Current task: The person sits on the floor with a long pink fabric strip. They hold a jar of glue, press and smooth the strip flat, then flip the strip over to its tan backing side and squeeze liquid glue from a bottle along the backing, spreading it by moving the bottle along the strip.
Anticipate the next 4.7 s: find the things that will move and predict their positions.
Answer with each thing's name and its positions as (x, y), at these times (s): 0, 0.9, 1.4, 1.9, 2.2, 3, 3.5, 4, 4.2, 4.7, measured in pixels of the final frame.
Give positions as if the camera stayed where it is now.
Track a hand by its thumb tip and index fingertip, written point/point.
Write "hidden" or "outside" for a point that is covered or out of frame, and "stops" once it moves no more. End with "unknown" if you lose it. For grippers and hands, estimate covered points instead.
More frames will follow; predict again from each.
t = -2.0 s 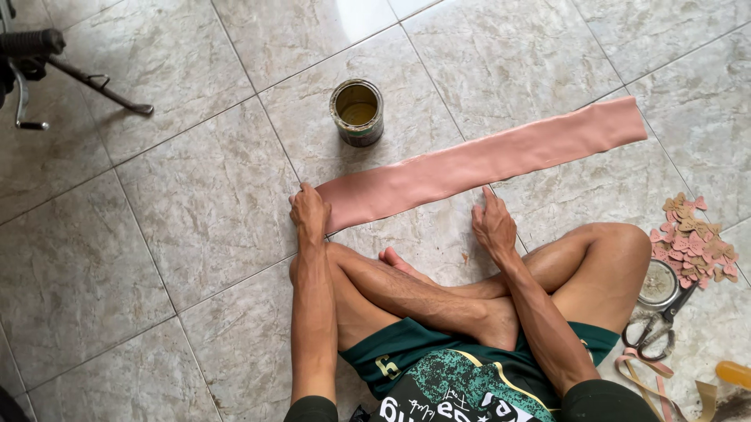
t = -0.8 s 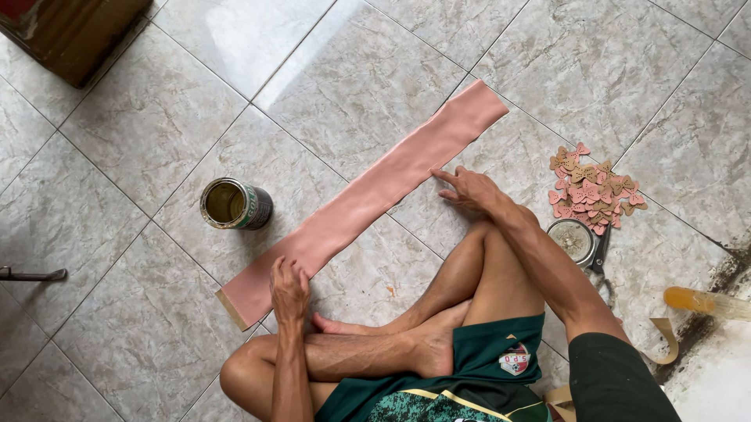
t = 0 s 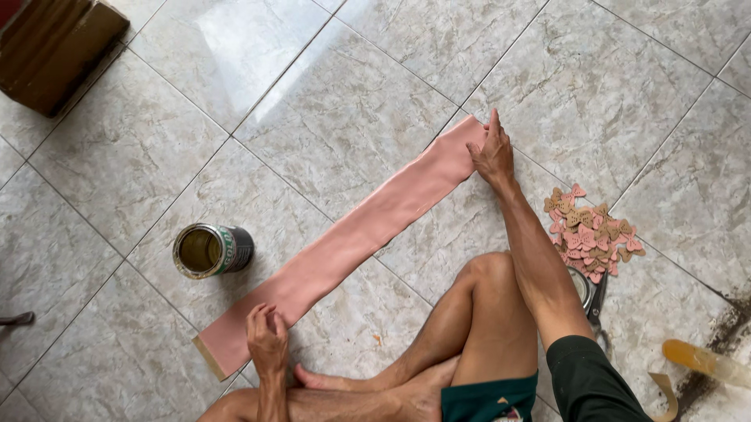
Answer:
glue tin can: (212, 251) (212, 251) (212, 251) (212, 251) (212, 251) (212, 251) (212, 251) (212, 251) (211, 248) (373, 302)
left hand: (274, 315)/(271, 307) (272, 301)/(271, 296) (335, 262)/(335, 252) (434, 180)/(424, 159) (436, 176)/(411, 143) (420, 170)/(408, 147) (417, 186)/(409, 166) (246, 279)/(179, 299) (209, 272)/(125, 291) (367, 377)/(302, 342)
right hand: (465, 145)/(496, 105) (445, 149)/(448, 137) (518, 137)/(529, 116) (483, 133)/(511, 104) (484, 130)/(497, 97) (479, 137)/(503, 91) (489, 126)/(521, 89) (440, 235)/(454, 206) (408, 279)/(415, 251) (400, 298)/(396, 275)

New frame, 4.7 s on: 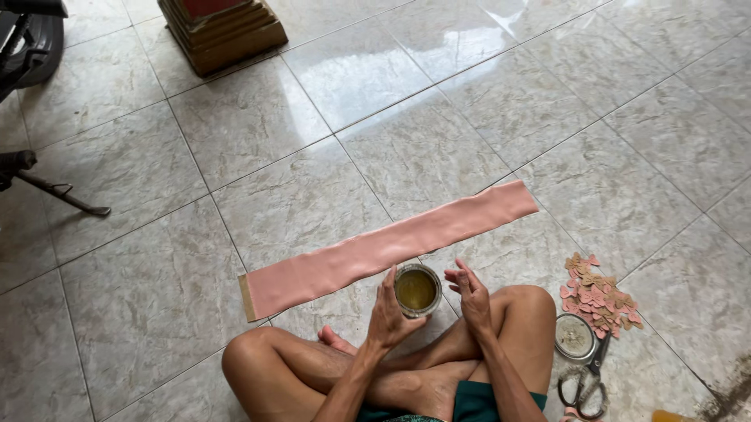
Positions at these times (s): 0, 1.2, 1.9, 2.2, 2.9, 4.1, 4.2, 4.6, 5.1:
glue tin can: (415, 292) (434, 290) (430, 301) (432, 300) (441, 294) (436, 282) stops
round metal lid: (573, 336) (567, 331) (437, 296) (438, 296) (441, 290) (439, 277) (439, 279) (438, 276) (438, 282)
left hand: (427, 317)/(392, 266) (473, 320)/(447, 267) (459, 318)/(436, 272) (445, 319)/(429, 271) (442, 272)/(431, 256) (436, 251)/(437, 249) stops
right hand: (462, 272)/(457, 259) (561, 328)/(623, 320) (443, 311)/(470, 262) (436, 308)/(463, 260) (450, 270)/(464, 253) (445, 295)/(447, 269) (447, 295)/(449, 271) (440, 295)/(444, 278) (464, 271)/(458, 271)

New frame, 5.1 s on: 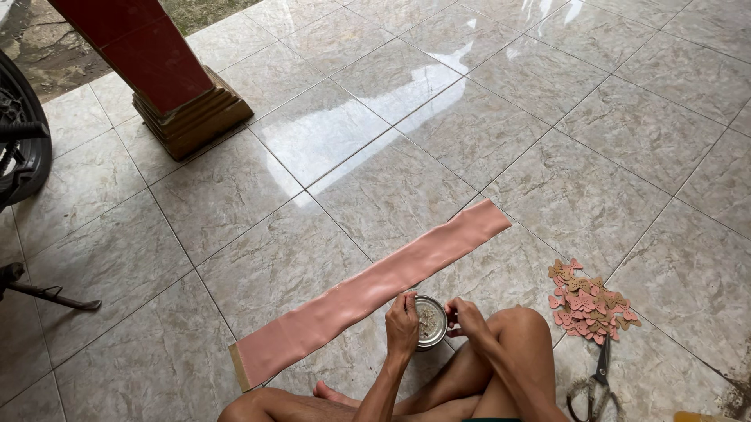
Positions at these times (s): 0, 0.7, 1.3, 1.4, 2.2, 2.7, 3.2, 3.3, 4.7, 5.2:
glue tin can: (427, 325) (429, 323) (431, 317) (433, 316) (449, 304) stops
round metal lid: (427, 321) (429, 320) (431, 313) (433, 313) (449, 298) (449, 297) hidden hidden (445, 293) (447, 292)
left hand: (410, 293)/(414, 293) (413, 291)/(416, 294) (409, 291)/(412, 295) (410, 291)/(413, 293) (444, 292)/(421, 284) (453, 289)/(453, 267) (453, 290)/(450, 258) (453, 290)/(450, 258) (448, 290)/(440, 256) (454, 293)/(443, 259)
right hand: (445, 307)/(440, 308) (460, 323)/(453, 319) (464, 319)/(457, 314) (467, 323)/(460, 317) (475, 319)/(466, 311) (461, 305)/(456, 299) (458, 287)/(450, 290) (455, 281)/(448, 286) (466, 305)/(457, 291) (470, 310)/(454, 298)

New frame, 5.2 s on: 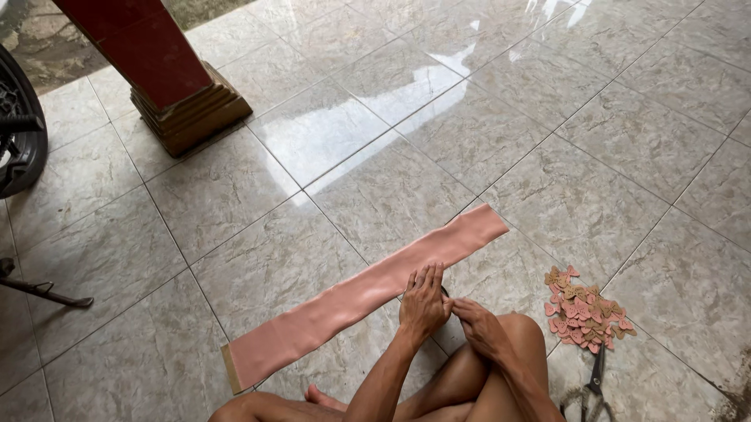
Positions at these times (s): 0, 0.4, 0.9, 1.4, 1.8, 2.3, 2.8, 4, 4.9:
right hand: (464, 316)/(448, 303) (450, 287)/(443, 297) (450, 291)/(446, 296) (450, 299)/(440, 300) (444, 293)/(436, 299) (445, 293)/(441, 302) (435, 289)/(445, 303) (450, 300)/(440, 297) (450, 296)/(446, 307)

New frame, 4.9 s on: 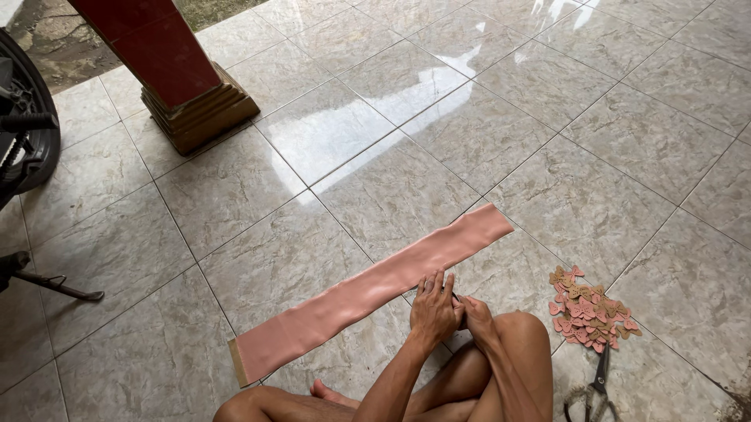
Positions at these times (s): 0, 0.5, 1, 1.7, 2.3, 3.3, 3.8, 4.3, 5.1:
right hand: (455, 293)/(451, 304) (453, 292)/(449, 302) (449, 292)/(444, 296) (467, 299)/(462, 308) (459, 303)/(457, 313) (459, 288)/(458, 297) (461, 291)/(453, 294) (462, 289)/(456, 285) (489, 309)/(464, 296)

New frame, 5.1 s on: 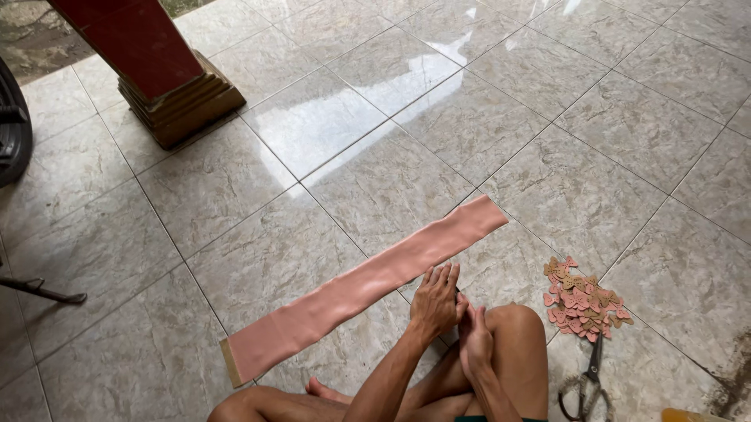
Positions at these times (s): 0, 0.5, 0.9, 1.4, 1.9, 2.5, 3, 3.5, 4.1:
glue tin can: (448, 307) (446, 307) (446, 306) (431, 311) stops
right hand: (485, 303)/(459, 290) (493, 313)/(460, 308) (463, 299)/(462, 300) (463, 293)/(452, 284) (463, 294)/(452, 293) (453, 286)/(454, 302) (459, 285)/(453, 291) (458, 288)/(445, 285) (459, 279)/(447, 278)

